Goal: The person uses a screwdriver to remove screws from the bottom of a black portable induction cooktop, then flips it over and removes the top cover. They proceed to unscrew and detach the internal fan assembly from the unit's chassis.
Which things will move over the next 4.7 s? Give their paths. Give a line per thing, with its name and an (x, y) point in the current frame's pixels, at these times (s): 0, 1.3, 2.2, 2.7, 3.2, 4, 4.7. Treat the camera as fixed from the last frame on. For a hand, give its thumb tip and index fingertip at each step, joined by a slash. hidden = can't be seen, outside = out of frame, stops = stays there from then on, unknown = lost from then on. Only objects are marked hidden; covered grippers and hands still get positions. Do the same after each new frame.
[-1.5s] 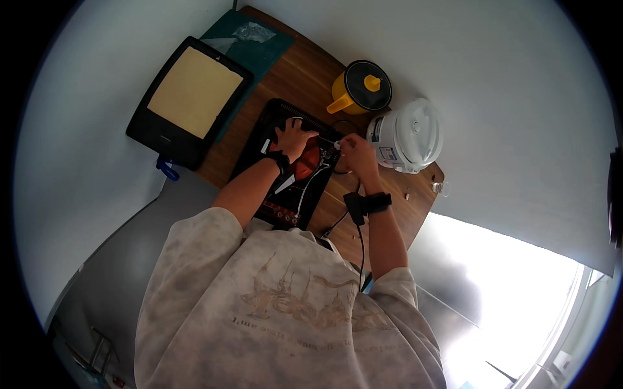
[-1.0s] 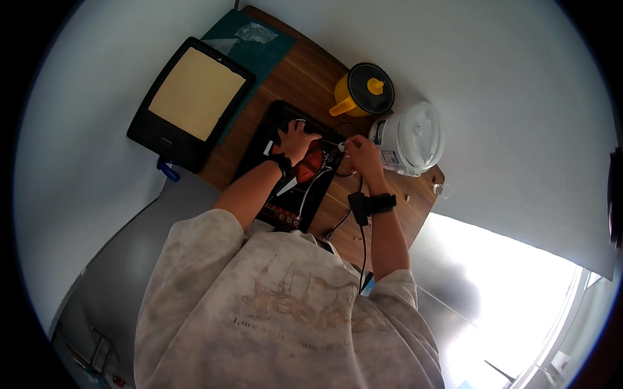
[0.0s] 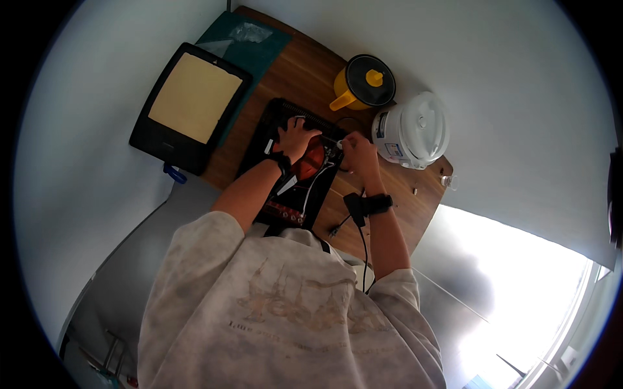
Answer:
screwdriver with a black and white handle: (340, 144) (351, 153) (364, 190) (363, 188) (361, 188) (360, 186) (357, 179)
left hand: (304, 145)/(317, 131) (288, 143)/(303, 126) (327, 133)/(326, 120) (324, 131)/(324, 121) (330, 128)/(326, 120) (331, 129)/(327, 122) (275, 137)/(274, 121)
right hand: (346, 141)/(345, 142) (353, 156)/(355, 156) (368, 194)/(368, 191) (367, 193)/(367, 190) (364, 193)/(364, 189) (363, 191)/(364, 188) (361, 185)/(362, 179)

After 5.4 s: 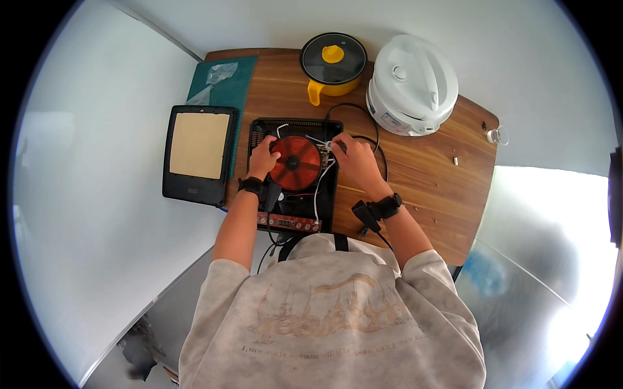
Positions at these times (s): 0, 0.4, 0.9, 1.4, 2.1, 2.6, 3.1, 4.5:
screwdriver with a black and white handle: (330, 145) (332, 145) (318, 130) (317, 128) (316, 126) (329, 131) (328, 133) hidden
left hand: (279, 154)/(274, 139) (279, 154)/(274, 139) (281, 154)/(274, 138) (298, 169)/(291, 137) stops
right hand: (334, 146)/(337, 144) (336, 143)/(338, 143) (319, 126)/(322, 125) (298, 123)/(298, 120) (322, 139)/(319, 134) (334, 132)/(337, 125) (333, 135)/(332, 128) (303, 126)/(307, 118)

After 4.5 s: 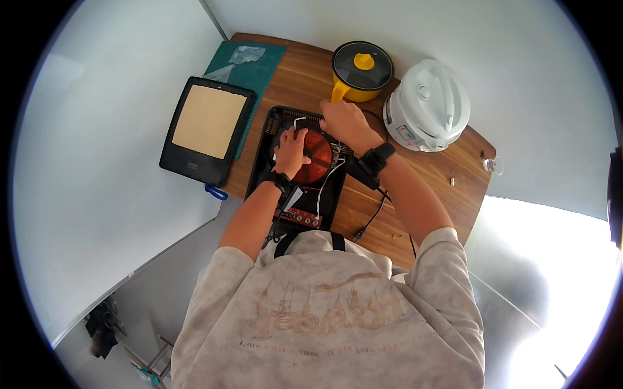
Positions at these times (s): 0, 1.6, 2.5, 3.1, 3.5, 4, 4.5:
screwdriver with a black and white handle: hidden (353, 129) (331, 116) (355, 136) (352, 139) (335, 147) (338, 139)
right hand: (324, 121)/(329, 115) (357, 122)/(361, 125) (337, 114)/(332, 111) (363, 127)/(370, 140) (362, 130)/(365, 140) (334, 153)/(344, 158) (345, 141)/(348, 143)

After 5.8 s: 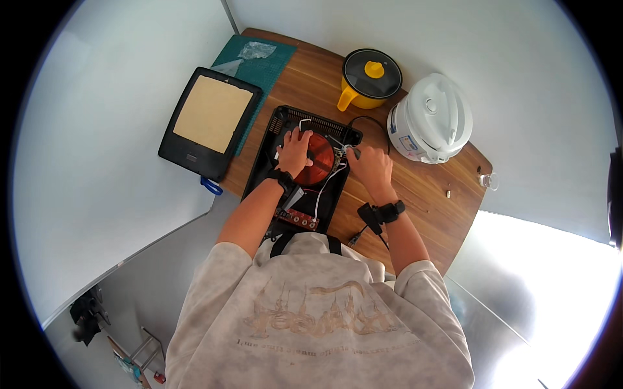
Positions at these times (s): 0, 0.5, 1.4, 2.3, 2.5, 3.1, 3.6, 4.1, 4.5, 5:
screwdriver with a black and white handle: (347, 148) (347, 149) hidden (358, 155) (355, 155) (355, 151) (351, 149) (349, 150) stops
left hand: (308, 164)/(310, 135) (308, 165)/(309, 134) (309, 164)/(310, 135) (302, 165)/(285, 134) (295, 160)/(285, 135) (287, 152)/(286, 133) (309, 171)/(315, 136) stops
right hand: (351, 150)/(359, 154) (350, 149)/(357, 153) (336, 128)/(338, 128) (363, 158)/(367, 157) (361, 158)/(364, 157) (358, 153)/(361, 157) (355, 148)/(357, 156) (354, 149)/(357, 160) (353, 149)/(356, 156) (349, 146)/(356, 156)

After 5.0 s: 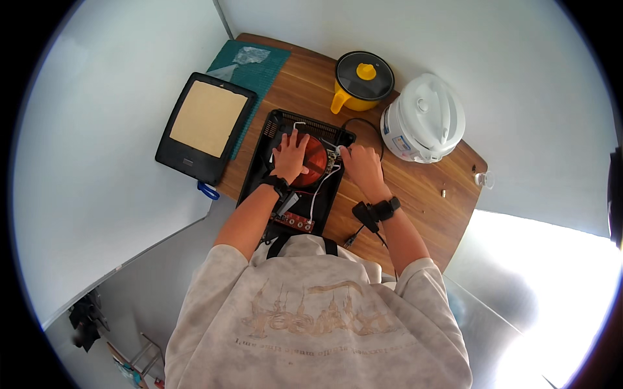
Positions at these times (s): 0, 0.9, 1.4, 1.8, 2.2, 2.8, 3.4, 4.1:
right hand: (342, 148)/(350, 158) (330, 130)/(330, 129) (350, 146)/(353, 141) (344, 148)/(349, 147) (343, 148)/(349, 148) (344, 141)/(350, 145) (346, 144)/(352, 152) (345, 149)/(349, 154)

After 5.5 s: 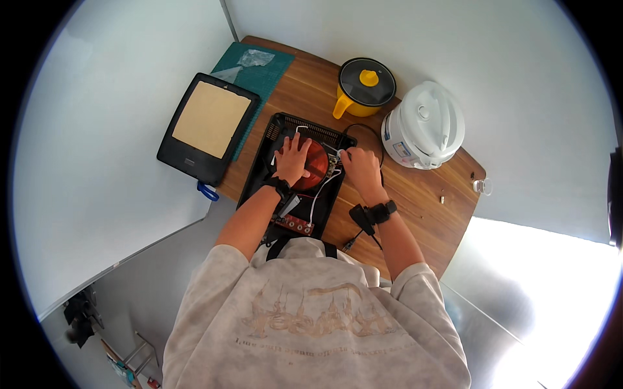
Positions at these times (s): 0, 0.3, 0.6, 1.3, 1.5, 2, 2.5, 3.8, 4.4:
screwdriver with a black and white handle: (340, 153) (336, 144) (338, 145) (343, 145) (352, 150) (350, 151) (341, 152) (337, 147) (331, 144)
left hand: (304, 176)/(309, 141) (305, 176)/(309, 141) (304, 176)/(309, 141) (318, 180)/(315, 146) (320, 182)/(314, 147) (314, 184)/(315, 149) stops
right hand: (342, 152)/(349, 158) (339, 142)/(345, 146) (332, 135)/(333, 135) (352, 154)/(347, 147) (357, 159)/(360, 150) (355, 155)/(360, 149) (347, 160)/(347, 153) (336, 147)/(342, 141) (331, 132)/(339, 126)

